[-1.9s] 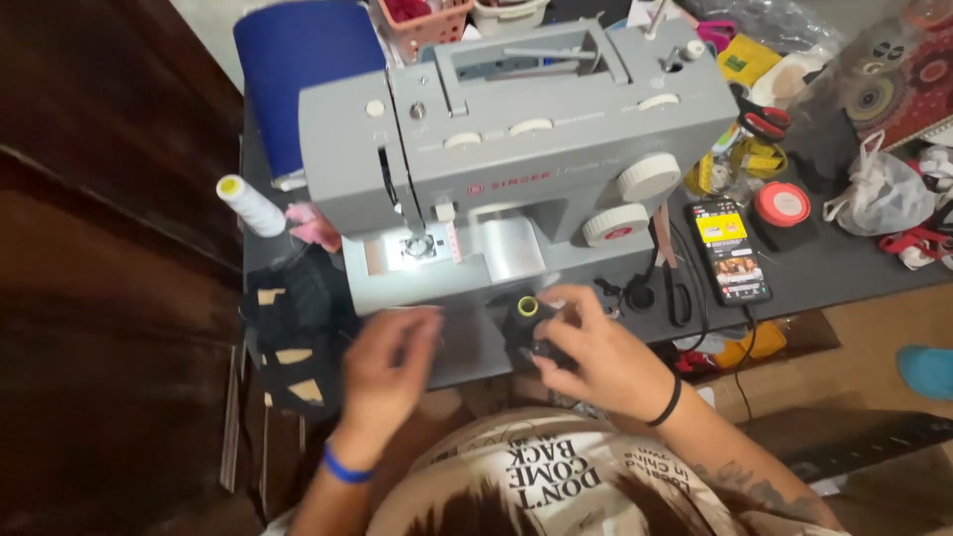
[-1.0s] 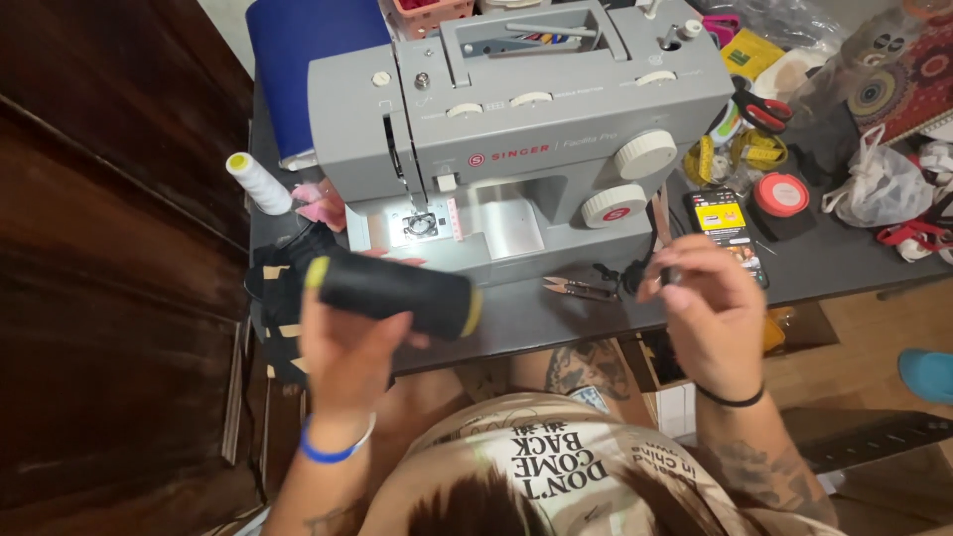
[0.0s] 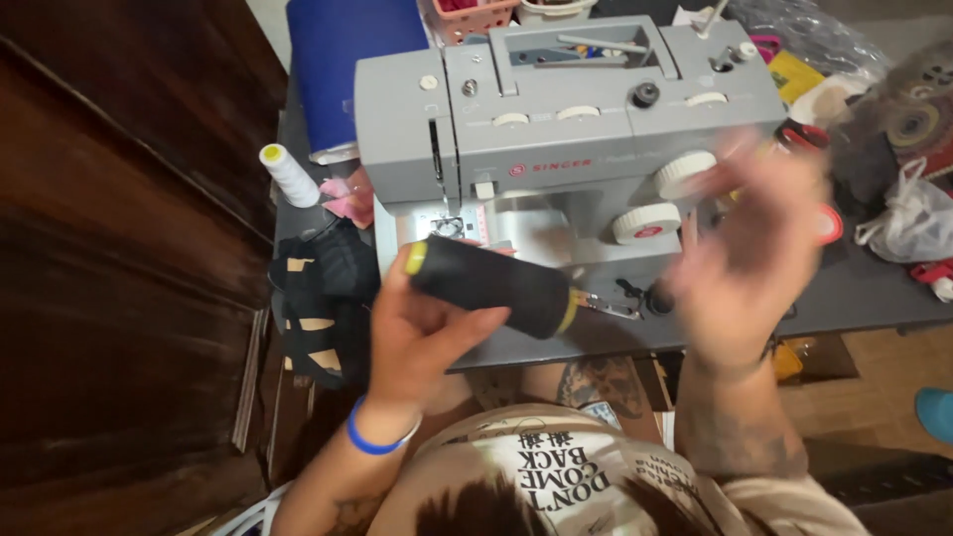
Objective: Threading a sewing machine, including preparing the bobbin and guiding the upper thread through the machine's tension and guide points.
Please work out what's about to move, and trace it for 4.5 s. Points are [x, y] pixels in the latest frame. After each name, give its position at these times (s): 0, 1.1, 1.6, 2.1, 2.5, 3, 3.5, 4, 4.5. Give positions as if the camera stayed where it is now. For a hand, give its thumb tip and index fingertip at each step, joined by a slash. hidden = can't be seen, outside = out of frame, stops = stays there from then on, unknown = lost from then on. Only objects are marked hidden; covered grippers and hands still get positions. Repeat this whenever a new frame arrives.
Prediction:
black thread spool: [493, 286] outside outside [514, 60] [514, 60] hidden hidden hidden hidden
left hand: [501, 314]/[467, 255] outside unknown
right hand: [680, 232]/[709, 141] [801, 77]/outside outside [535, 89]/[539, 77] outside [476, 40]/[490, 38] [481, 71]/[506, 53] [477, 74]/[495, 56] [477, 55]/[492, 46]

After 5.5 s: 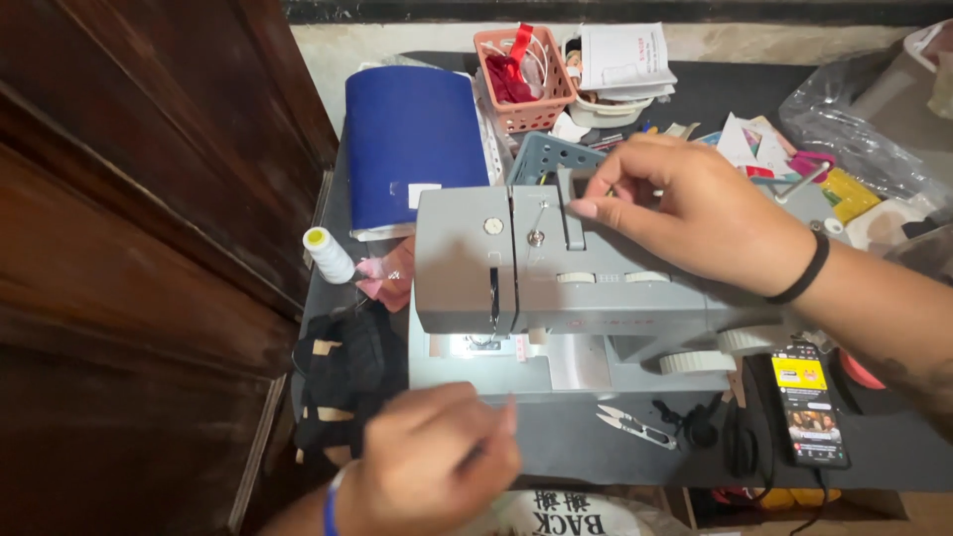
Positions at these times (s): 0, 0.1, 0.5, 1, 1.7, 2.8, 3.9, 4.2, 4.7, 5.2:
left hand: [511, 415]/[486, 444] [531, 435]/[502, 465] [524, 442]/[491, 482] [491, 395]/[480, 428] [426, 413]/[449, 386] [466, 368]/[490, 356] [501, 362]/[519, 358] [502, 338]/[520, 345] [504, 373]/[522, 369] [436, 240]/[470, 226]
right hand: [581, 211]/[599, 215] [579, 208]/[589, 204] [606, 220]/[621, 199] [745, 363]/[763, 318] [490, 343]/[461, 374] [616, 447]/[592, 443] [639, 443]/[621, 446] [681, 417]/[661, 411] [764, 372]/[750, 371] [768, 379]/[753, 375]

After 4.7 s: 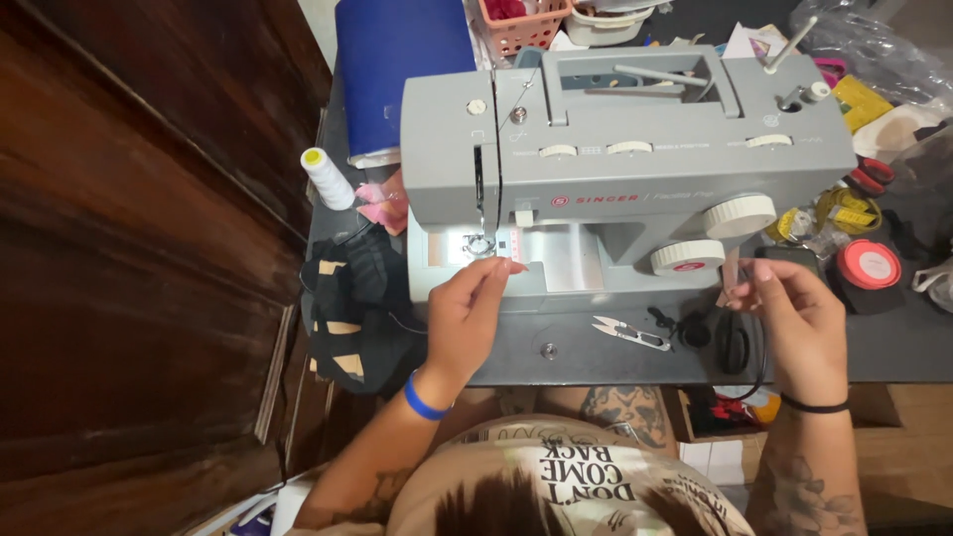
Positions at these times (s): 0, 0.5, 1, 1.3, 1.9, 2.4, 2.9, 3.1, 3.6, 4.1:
left hand: [501, 267]/[519, 267] [410, 60]/[446, 61] outside outside [223, 45]/[256, 57] [501, 395]/[520, 377] [532, 343]/[543, 332] [517, 343]/[510, 329] [482, 263]/[500, 257] [494, 242]/[513, 252]
right hand: [760, 268]/[747, 270] [764, 276]/[750, 275] [749, 205]/[747, 198] [520, 77]/[514, 54] [517, 56]/[500, 73] [753, 63]/[750, 52] [559, 301]/[561, 260] [529, 280]/[513, 277] [508, 312]/[495, 307] [841, 218]/[877, 184]

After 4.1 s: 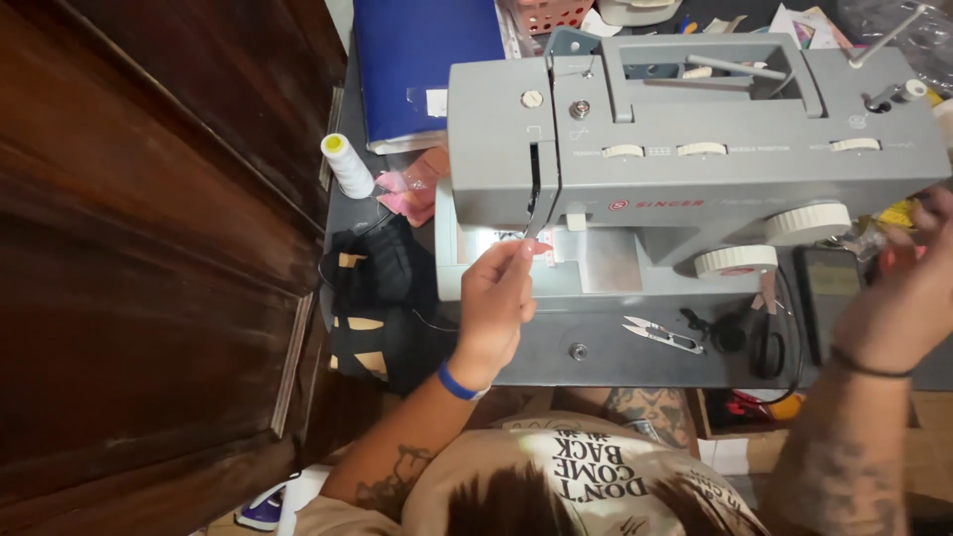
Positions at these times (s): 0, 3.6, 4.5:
right hand: [897, 228]/[941, 194] [725, 330]/[729, 318] [538, 327]/[519, 325]

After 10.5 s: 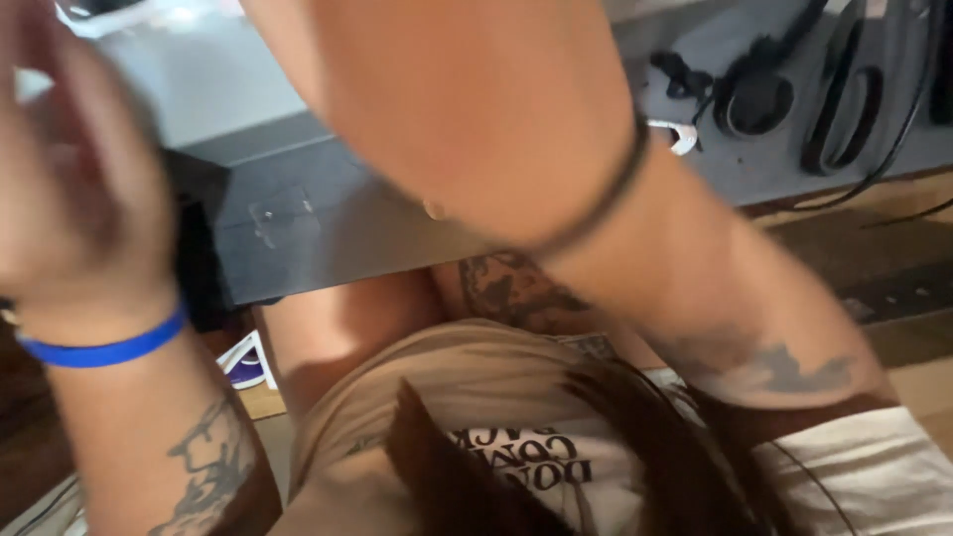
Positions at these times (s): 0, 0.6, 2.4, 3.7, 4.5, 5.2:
silver thread snips: [675, 136] [675, 136] [675, 136] [237, 395] [294, 379] [504, 163]
left hand: [80, 36]/outside [360, 367]/[363, 313] [255, 489]/[289, 480] outside [258, 518]/[288, 490] [218, 354]/[220, 355]
right hand: [340, 80]/[400, 109] [446, 401]/[438, 377] outside [317, 335]/[354, 396] [357, 333]/[358, 357] [522, 181]/[550, 126]

